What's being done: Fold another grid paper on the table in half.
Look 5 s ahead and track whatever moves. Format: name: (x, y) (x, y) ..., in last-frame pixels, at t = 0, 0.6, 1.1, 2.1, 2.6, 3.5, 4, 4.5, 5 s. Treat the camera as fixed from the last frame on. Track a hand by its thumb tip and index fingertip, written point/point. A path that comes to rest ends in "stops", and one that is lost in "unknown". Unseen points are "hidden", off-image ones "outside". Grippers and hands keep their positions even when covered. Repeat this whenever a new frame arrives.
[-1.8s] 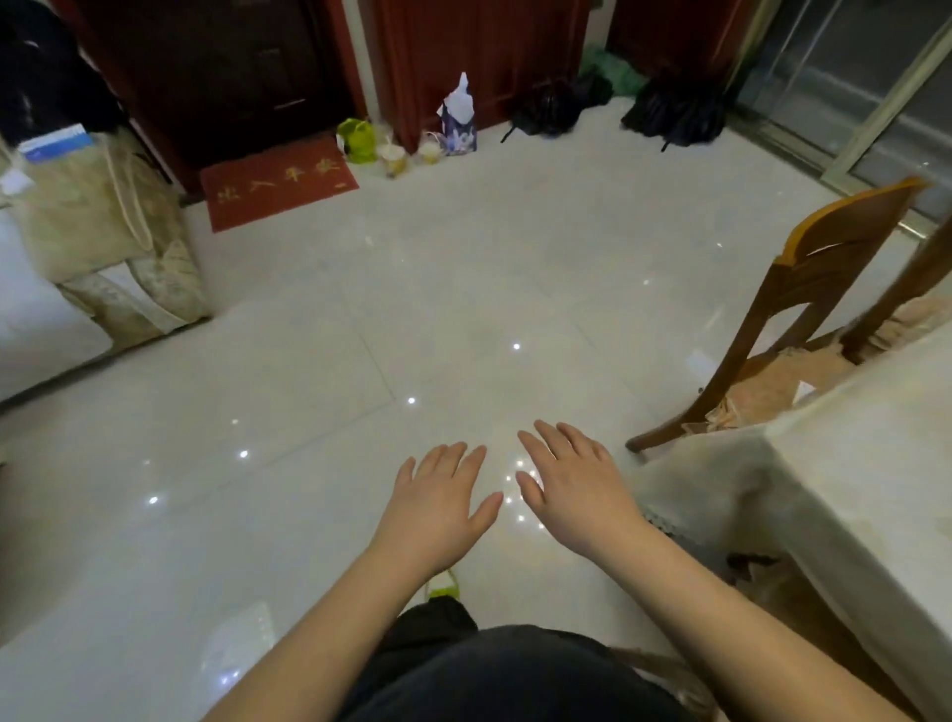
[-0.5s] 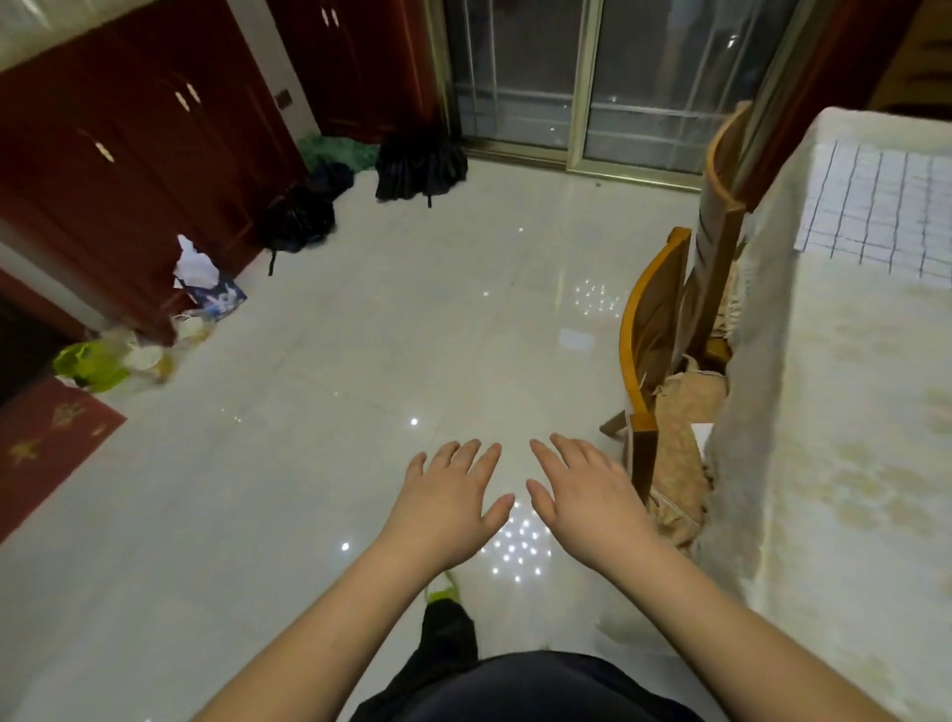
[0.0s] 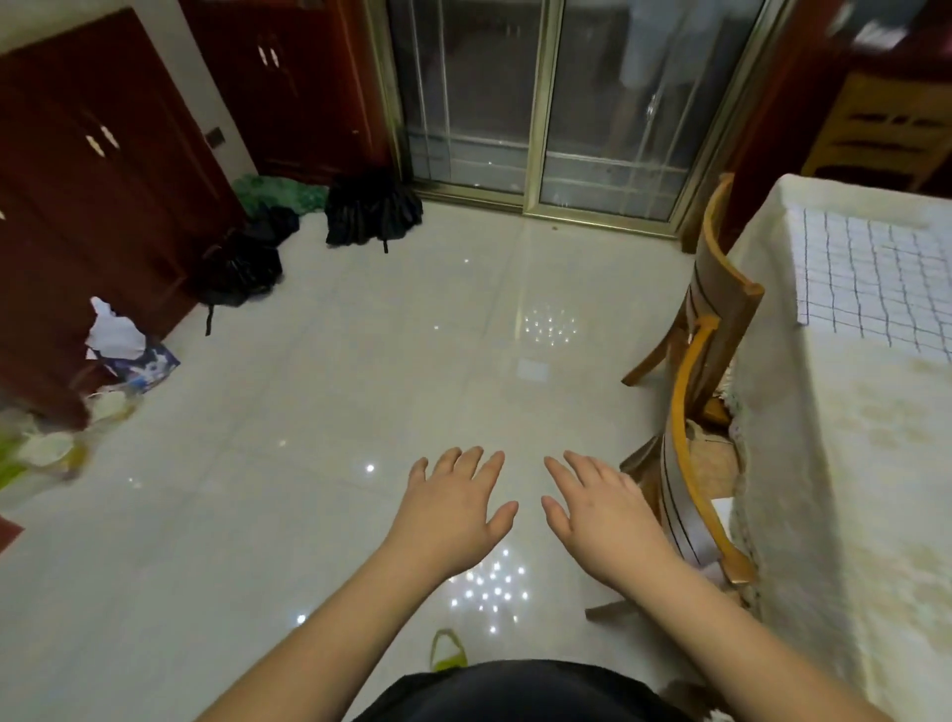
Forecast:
white paper with black grid: (873, 283) (873, 283) (873, 283) (873, 283) (873, 283) (873, 283) (866, 282) (854, 265) (847, 302)
left hand: (513, 496)/(500, 440) (553, 344)/(552, 314) (601, 289)/(605, 268) (682, 185)/(703, 178) (776, 187)/(800, 185) (826, 186)/(849, 197) (818, 186)/(839, 199) (820, 194)/(840, 208) (834, 232)/(851, 249)
right hand: (544, 487)/(547, 449) (574, 350)/(584, 330) (623, 281)/(633, 271) (690, 206)/(705, 224) (785, 199)/(796, 219) (813, 218)/(808, 233) (799, 253)/(786, 262) (799, 271)/(796, 271) (824, 320)/(820, 333)

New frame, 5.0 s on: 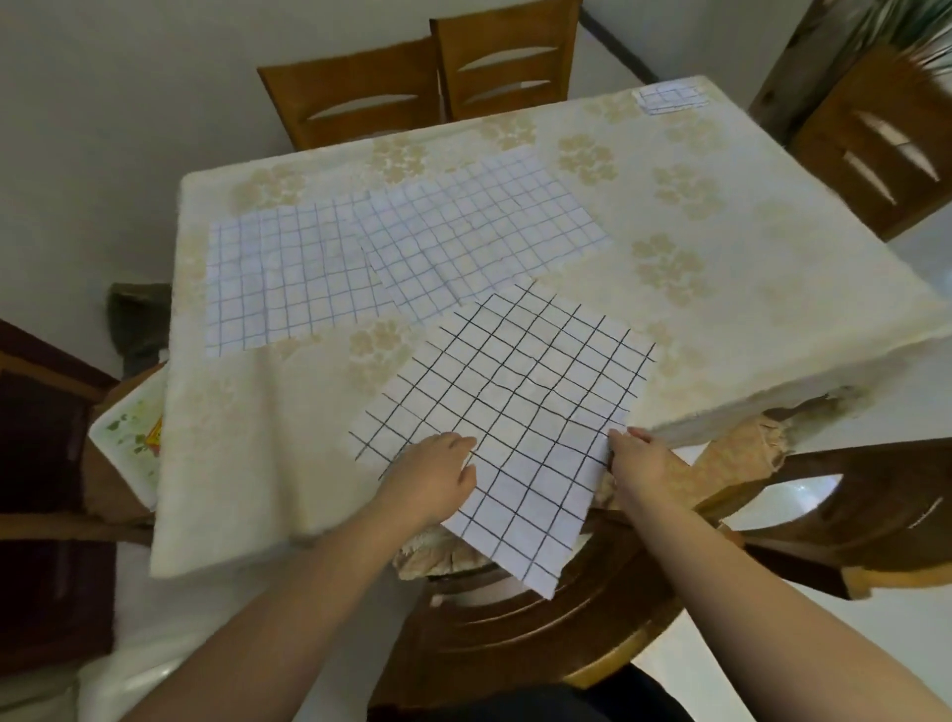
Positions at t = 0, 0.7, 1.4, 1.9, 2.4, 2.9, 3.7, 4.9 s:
white paper with black grid: (513, 412) (544, 386) (546, 382) (551, 373) (519, 400) (468, 393) (452, 412) (487, 428)
left hand: (474, 460)/(475, 429) (456, 361)/(453, 352) (450, 345)/(442, 351) (451, 339)/(457, 331) (391, 335)/(400, 326) (301, 354)/(297, 349) (294, 312)/(299, 315) (455, 485)/(460, 502)
right hand: (614, 432)/(627, 431) (644, 377)/(642, 374) (644, 381)/(642, 374) (665, 375)/(664, 370) (656, 362)/(658, 355) (598, 363)/(600, 367) (572, 377)/(575, 382) (494, 366)/(503, 355)

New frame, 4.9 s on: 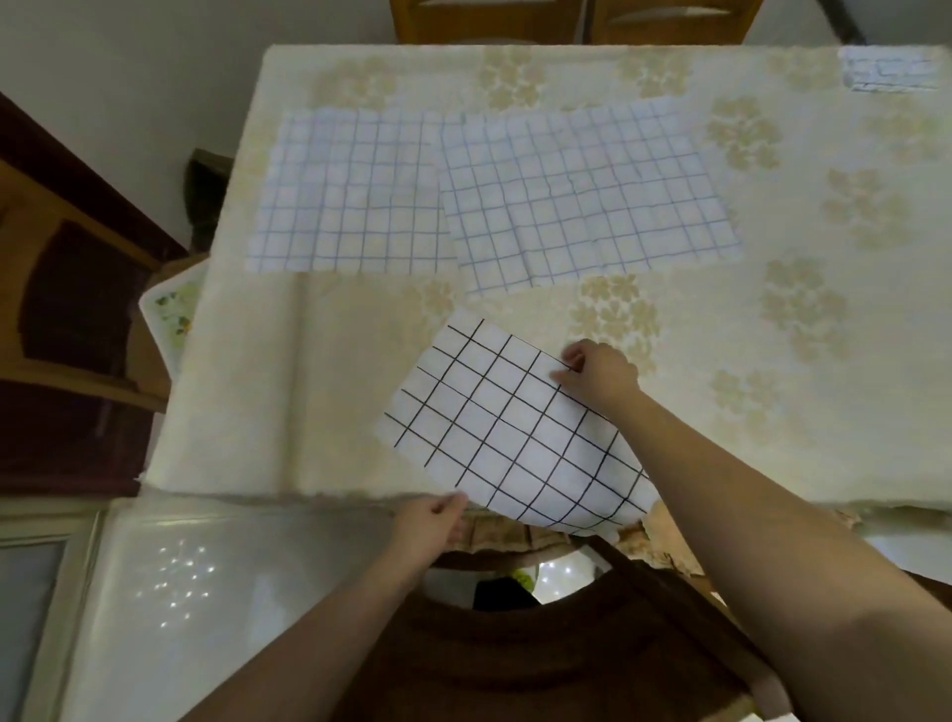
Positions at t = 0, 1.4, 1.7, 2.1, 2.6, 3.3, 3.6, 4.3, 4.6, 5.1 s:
white paper with black grid: (521, 432) (472, 427) (460, 442) (445, 457) (429, 424) (429, 405) (409, 473) (399, 469) (410, 481) (419, 467)
left hand: (466, 495)/(467, 511) (383, 428)/(391, 417) (360, 430)/(376, 417) (337, 401)/(364, 403) (347, 387)/(350, 353) (406, 371)/(429, 398) (380, 436)/(398, 425) (346, 416)/(354, 391) (338, 433)/(350, 420) (332, 438)/(348, 439)
right hand: (550, 372)/(563, 359) (561, 423)/(557, 423) (570, 422)/(547, 433) (570, 399)/(536, 407) (534, 392)/(531, 369) (414, 471)/(407, 459) (428, 492)/(426, 480) (458, 463)/(458, 450) (477, 449)/(462, 439) (503, 469)/(470, 478)

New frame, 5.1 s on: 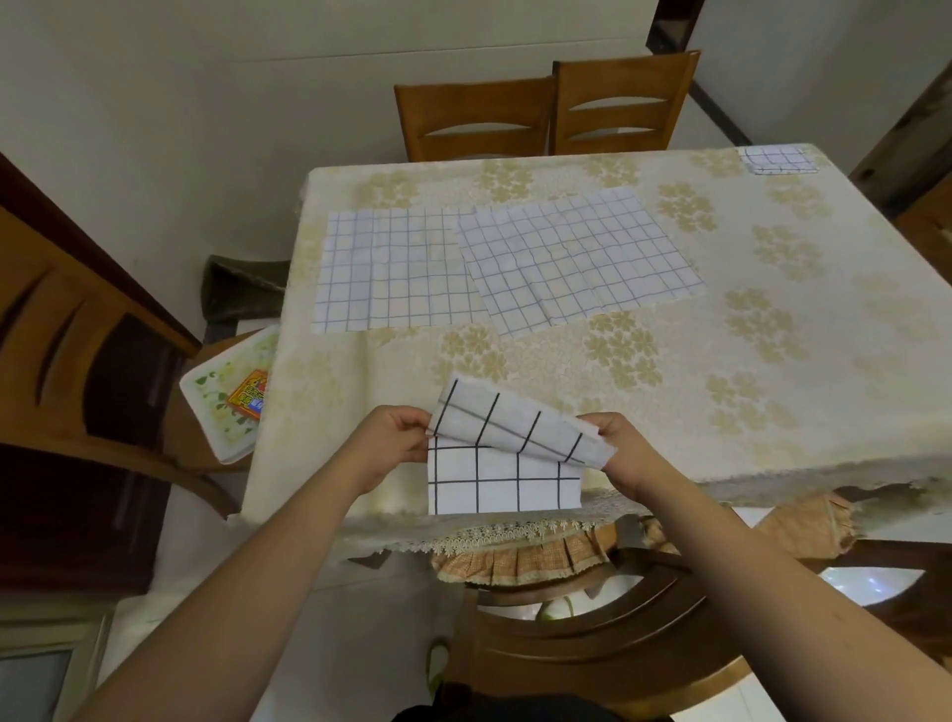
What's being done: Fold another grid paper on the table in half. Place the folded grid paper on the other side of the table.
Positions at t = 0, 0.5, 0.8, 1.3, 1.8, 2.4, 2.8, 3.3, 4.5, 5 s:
white paper with black grid: (506, 450) (505, 445) (501, 438) (498, 441) (532, 479) (694, 606) outside outside outside outside
left hand: (430, 438)/(446, 434) (438, 411)/(452, 409) (445, 425)/(433, 381) (443, 455)/(438, 441) (464, 456)/(473, 460) (618, 527)/(623, 532) outside outside outside outside
right hand: (569, 446)/(553, 445) (590, 398)/(550, 411) (545, 433)/(537, 428) (551, 437)/(545, 438) (595, 488)/(586, 484) (769, 637)/(762, 606) outside outside outside outside

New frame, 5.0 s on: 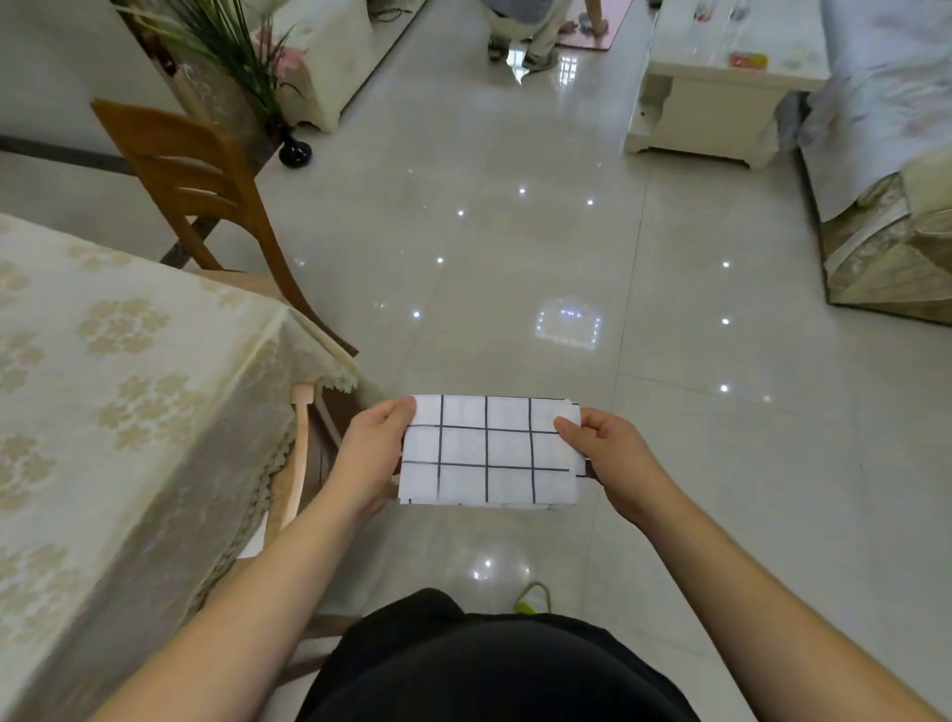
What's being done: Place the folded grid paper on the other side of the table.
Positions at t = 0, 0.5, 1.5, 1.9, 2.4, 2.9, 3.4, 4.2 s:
white paper with black grid: (491, 450) (470, 344) (380, 193) (363, 133) (287, 83) (212, 48) (182, 15) (80, 12)
left hand: (413, 401)/(433, 413) (400, 321)/(419, 338) (335, 201)/(336, 206) (318, 141)/(326, 147) (237, 92)/(250, 101) (161, 52)/(175, 63) (142, 18)/(148, 24) (45, 22)/(53, 30)
right hand: (557, 423)/(548, 428) (519, 309)/(517, 321) (403, 167)/(405, 174) (380, 110)/(377, 111) (304, 55)/(302, 62) (232, 24)/(231, 29) outside/(195, 4) outside

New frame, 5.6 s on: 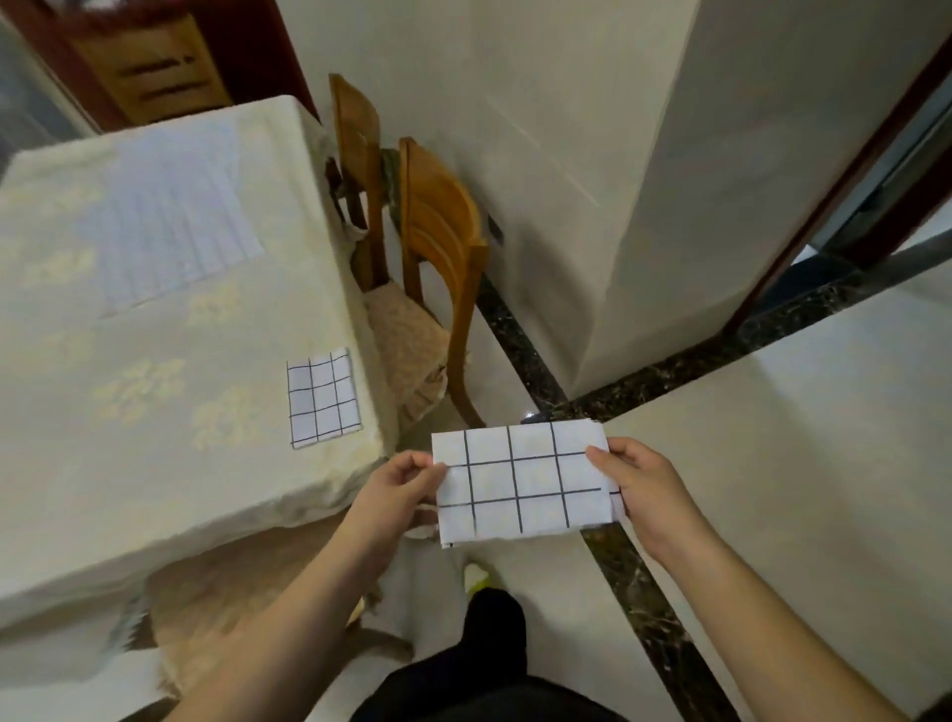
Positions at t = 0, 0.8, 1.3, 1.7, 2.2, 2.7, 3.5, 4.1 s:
white paper with black grid: (525, 481) (360, 334) (313, 340) (307, 367) stops
left hand: (442, 465)/(442, 473) (329, 386)/(327, 394) (303, 407)/(307, 413) (314, 436)/(312, 440) (316, 429)/(288, 454) (358, 408)/(312, 432) (315, 419)/(276, 424) (319, 432)/(300, 456)
right hand: (590, 448)/(584, 443) (392, 300)/(393, 303) (315, 321)/(318, 325) (302, 351)/(307, 354) (297, 352)/(293, 352) (336, 399)/(310, 399) (310, 384)/(278, 383) (302, 412)/(269, 419)

